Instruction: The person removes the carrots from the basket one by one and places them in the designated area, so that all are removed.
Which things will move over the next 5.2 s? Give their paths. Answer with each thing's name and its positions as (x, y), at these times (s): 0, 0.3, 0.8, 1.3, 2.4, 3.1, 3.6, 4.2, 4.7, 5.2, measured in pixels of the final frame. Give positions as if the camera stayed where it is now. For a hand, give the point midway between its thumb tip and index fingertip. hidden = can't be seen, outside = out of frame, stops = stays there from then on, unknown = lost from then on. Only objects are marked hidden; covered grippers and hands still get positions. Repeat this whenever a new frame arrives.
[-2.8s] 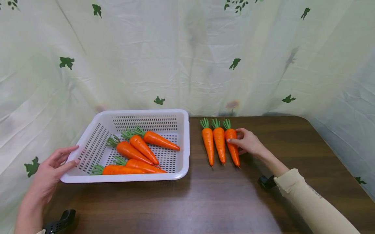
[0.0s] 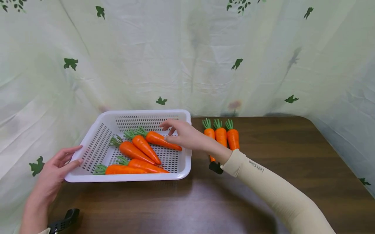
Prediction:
orange carrot with green top: (159, 140) (159, 140) (159, 140) (159, 140) (154, 135) (149, 133) (149, 135) (153, 134) (159, 138) (172, 138)
right hand: (157, 133) (154, 133) (150, 132) (148, 135) (143, 131) (139, 128) (139, 130) (146, 126) (152, 129) (164, 129)

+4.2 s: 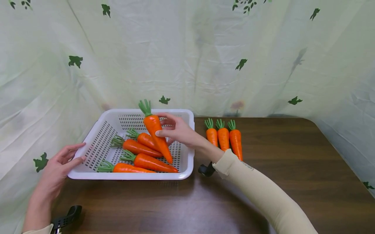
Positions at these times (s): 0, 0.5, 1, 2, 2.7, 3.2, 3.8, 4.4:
orange carrot with green top: (156, 133) (163, 137) (175, 138) (215, 134) (243, 139) (253, 142) (254, 144) (250, 144)
right hand: (149, 125) (155, 128) (168, 128) (209, 125) (234, 129) (246, 132) (246, 137) (243, 136)

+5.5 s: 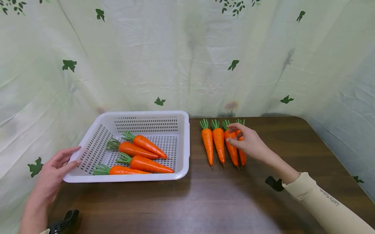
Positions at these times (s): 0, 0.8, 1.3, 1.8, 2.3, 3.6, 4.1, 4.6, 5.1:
orange carrot with green top: (146, 164) (146, 164) (146, 164) (146, 164) (146, 164) (146, 164) (147, 164) (146, 164) (141, 156)
right hand: (221, 134) (189, 141) (168, 148) (151, 158) (142, 159) (137, 163) (138, 162) (137, 162) (131, 151)

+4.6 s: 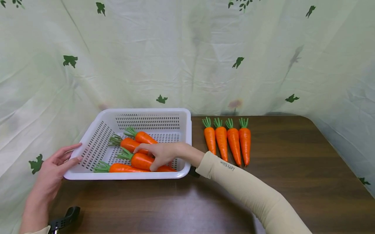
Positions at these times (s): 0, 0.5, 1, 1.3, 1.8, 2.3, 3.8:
orange carrot with green top: (147, 162) (143, 154) (141, 139) (142, 133) (148, 124) (153, 119) (196, 133)
right hand: (138, 161) (132, 150) (135, 132) (136, 127) (144, 116) (150, 110) (189, 124)

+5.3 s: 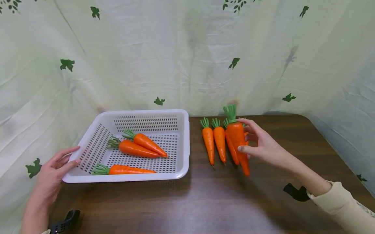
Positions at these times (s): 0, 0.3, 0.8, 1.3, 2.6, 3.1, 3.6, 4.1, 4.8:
orange carrot with green top: (238, 142) (247, 143) (257, 144) (262, 145) (258, 144) (256, 142) stops
right hand: (231, 134) (239, 134) (249, 135) (255, 135) (251, 138) (252, 136) (252, 131) (238, 131) (218, 136)

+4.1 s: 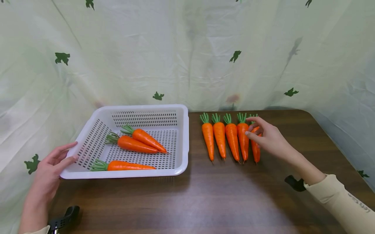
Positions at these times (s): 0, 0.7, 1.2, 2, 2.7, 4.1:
right hand: (239, 127) (218, 132) (200, 133) (170, 136) (151, 139) (137, 137)

